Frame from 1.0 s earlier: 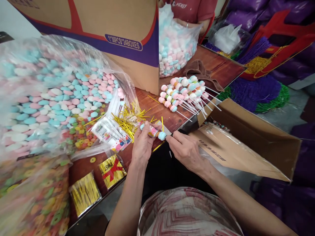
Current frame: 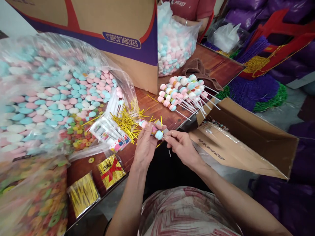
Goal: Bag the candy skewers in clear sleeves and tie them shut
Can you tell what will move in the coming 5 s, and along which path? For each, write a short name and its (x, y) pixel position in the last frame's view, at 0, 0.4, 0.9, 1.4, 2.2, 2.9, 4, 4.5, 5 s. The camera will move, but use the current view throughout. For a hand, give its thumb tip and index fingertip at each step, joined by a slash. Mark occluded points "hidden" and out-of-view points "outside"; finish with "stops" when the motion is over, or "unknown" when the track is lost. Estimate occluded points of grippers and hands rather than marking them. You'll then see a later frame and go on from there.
pastel candy skewer: (153, 130) (153, 125) (154, 125) (153, 125) (149, 127) (149, 124) (154, 122) (151, 126) (154, 120)
clear printed plastic sleeve: (145, 125) (145, 118) (146, 118) (147, 120) (143, 123) (144, 120) (148, 116) (146, 123) (150, 115)
left hand: (152, 122)/(155, 128) (151, 124)/(153, 125) (154, 126)/(153, 130) (156, 130)/(154, 136) (151, 120)/(154, 123) (155, 123)/(160, 125) (153, 129)/(157, 127) (155, 135)/(154, 136) (155, 134)/(155, 136)
right hand: (164, 136)/(165, 142) (165, 134)/(162, 138) (166, 135)/(162, 138) (166, 134)/(161, 137) (159, 136)/(158, 131) (158, 132)/(155, 137) (163, 132)/(160, 137) (162, 134)/(159, 136) (162, 131)/(159, 132)

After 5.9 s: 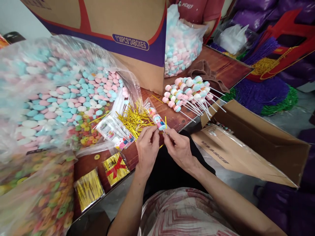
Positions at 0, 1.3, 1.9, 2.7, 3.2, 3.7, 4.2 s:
pastel candy skewer: (158, 121) (151, 120) (153, 121) (157, 120) (148, 119) (142, 121) (134, 128)
clear printed plastic sleeve: (154, 115) (149, 117) (150, 117) (155, 118) (147, 118) (141, 120) (133, 126)
left hand: (157, 131)/(161, 128) (160, 127)/(155, 124) (159, 129)/(150, 125) (162, 135)/(164, 135) (154, 128)/(157, 130) (158, 128)/(163, 129) (144, 138)/(147, 137)
right hand: (165, 135)/(161, 135) (162, 136)/(156, 136) (163, 139)/(161, 143) (165, 135)/(164, 141) (162, 136)/(159, 139) (161, 139)/(164, 148) (147, 141)/(150, 150)

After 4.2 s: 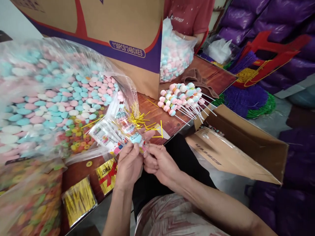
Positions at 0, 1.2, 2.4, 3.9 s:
pastel candy skewer: (131, 132) (135, 125) (131, 124) (158, 124)
clear printed plastic sleeve: (129, 130) (135, 122) (131, 122) (159, 121)
gold twist tie: hidden (153, 130) (143, 133) (156, 136)
left hand: (141, 143)/(144, 141) (137, 133)/(137, 138) (135, 135)/(130, 136) (157, 137)/(156, 135)
right hand: (144, 145)/(147, 154) (160, 128)/(160, 130) (148, 135)/(150, 138) (156, 137)/(156, 136)

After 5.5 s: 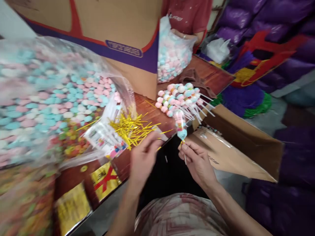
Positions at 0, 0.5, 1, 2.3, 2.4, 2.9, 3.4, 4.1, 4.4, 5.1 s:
clear printed plastic sleeve: hidden (108, 144) (139, 140) (148, 128) (146, 127) (143, 128) (139, 128) (143, 131) (143, 130) (149, 133)
pastel candy skewer: hidden hidden hidden hidden hidden (172, 102) (169, 126) (165, 133) (163, 134) (161, 136)
left hand: (155, 140)/(155, 135) (107, 141)/(106, 143) (136, 136)/(137, 145) (134, 124)/(136, 129) (133, 124)/(135, 129) (130, 125)/(133, 128) (129, 125)/(132, 128) (139, 123)/(140, 125) (138, 123)/(139, 125) (143, 124)/(145, 129)
right hand: (184, 143)/(183, 146) (201, 128)/(200, 127) (140, 137)/(142, 142) (161, 117)/(163, 132) (170, 108)/(170, 119) (187, 111)/(183, 114) (194, 134)/(191, 136) (189, 137)/(187, 141) (186, 138)/(183, 143) (183, 140)/(181, 143)

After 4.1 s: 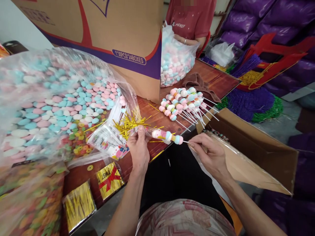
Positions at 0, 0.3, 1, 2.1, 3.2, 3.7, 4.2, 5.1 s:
clear printed plastic sleeve: (147, 134) (146, 133) (152, 136) (153, 126) (133, 130) (112, 133) (131, 126) (156, 125)
pastel candy skewer: (168, 136) (166, 137) (163, 139) (153, 126) (134, 131) (113, 134) (131, 127) (156, 126)
gold twist tie: hidden hidden hidden hidden hidden (137, 127) (147, 140) (153, 143)
left hand: (142, 126)/(144, 128) (142, 126)/(142, 128) (147, 127)/(148, 132) (161, 132)/(161, 132) (143, 142)/(146, 142) (122, 145)/(120, 147) (135, 139)/(131, 139) (155, 139)/(152, 144)
right hand: (192, 142)/(190, 145) (189, 143)/(186, 147) (186, 144)/(184, 147) (166, 146)/(164, 151) (148, 147)/(152, 161) (140, 128)/(139, 130) (151, 138)/(150, 141) (154, 140)/(157, 142)

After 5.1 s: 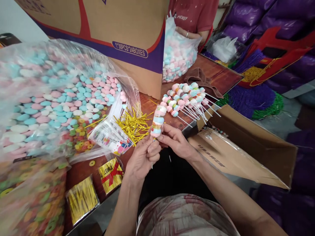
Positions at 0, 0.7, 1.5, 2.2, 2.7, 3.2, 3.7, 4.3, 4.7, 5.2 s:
clear printed plastic sleeve: (158, 120) (156, 119) (172, 152) (212, 118) hidden hidden hidden hidden hidden hidden
pastel candy skewer: (158, 121) (156, 120) (172, 153) (212, 118) hidden hidden hidden hidden hidden hidden
gold twist tie: (156, 138) (158, 134) (170, 133) (209, 136) hidden hidden hidden hidden hidden hidden
clear printed plastic sleeve: hidden hidden hidden hidden (112, 141) (121, 140) (163, 128) (152, 130) (148, 128) (146, 125)
left hand: (158, 134)/(155, 139) (158, 132)/(157, 134) (152, 127)/(170, 138) (149, 140)/(150, 139) (114, 142)/(110, 143) (120, 138)/(119, 138) (157, 130)/(163, 133) (153, 126)/(154, 129) (146, 124)/(144, 128) (137, 122)/(138, 124)
right hand: (157, 135)/(160, 138) (164, 135)/(159, 137) (174, 131)/(173, 136) (210, 140)/(213, 145) (183, 139)/(180, 136) (152, 148)/(151, 147) (167, 129)/(171, 137) (167, 124)/(169, 136) (181, 114)/(180, 119) (189, 115)/(185, 117)

